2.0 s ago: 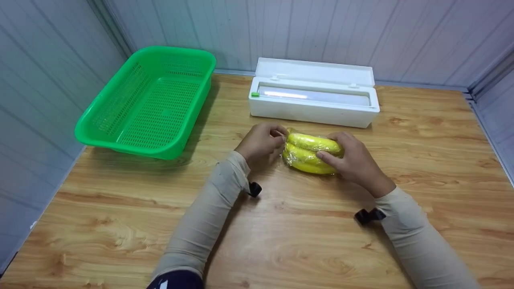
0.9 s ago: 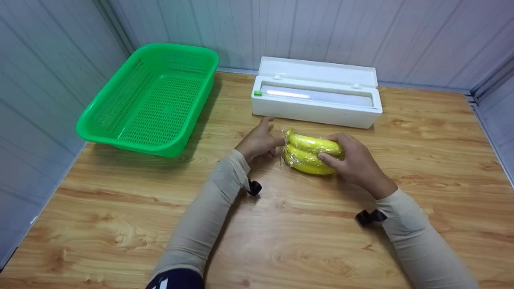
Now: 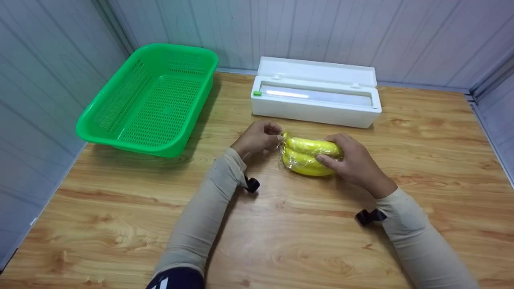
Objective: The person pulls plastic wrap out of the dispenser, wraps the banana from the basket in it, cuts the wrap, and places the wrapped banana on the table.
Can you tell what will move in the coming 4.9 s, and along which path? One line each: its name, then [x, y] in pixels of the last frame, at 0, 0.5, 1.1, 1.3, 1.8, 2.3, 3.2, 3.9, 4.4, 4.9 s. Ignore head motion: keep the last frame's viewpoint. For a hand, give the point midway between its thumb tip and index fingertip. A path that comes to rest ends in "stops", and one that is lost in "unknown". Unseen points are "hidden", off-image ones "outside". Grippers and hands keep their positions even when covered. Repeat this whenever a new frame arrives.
plastic-wrapped yellow banana bunch: [310, 156] [310, 156] [310, 156] [311, 154] [318, 149] stops
left hand: [280, 135] [278, 131] [286, 135] [289, 129] [288, 137] [288, 141] [286, 137] [284, 126] [284, 127] [286, 130]

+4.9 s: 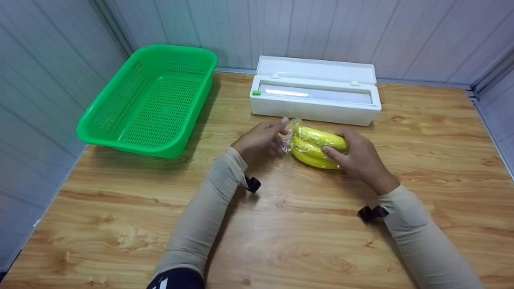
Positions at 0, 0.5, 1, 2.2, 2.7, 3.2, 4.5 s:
plastic-wrapped yellow banana bunch: [319, 148] [317, 147] [317, 147] [310, 146] [302, 140] [301, 142] [299, 138]
left hand: [286, 129] [279, 138] [287, 137] [277, 130] [274, 140] [271, 144] [270, 143]
right hand: [327, 142] [325, 142] [325, 143] [317, 141] [309, 135] [305, 136] [315, 129]

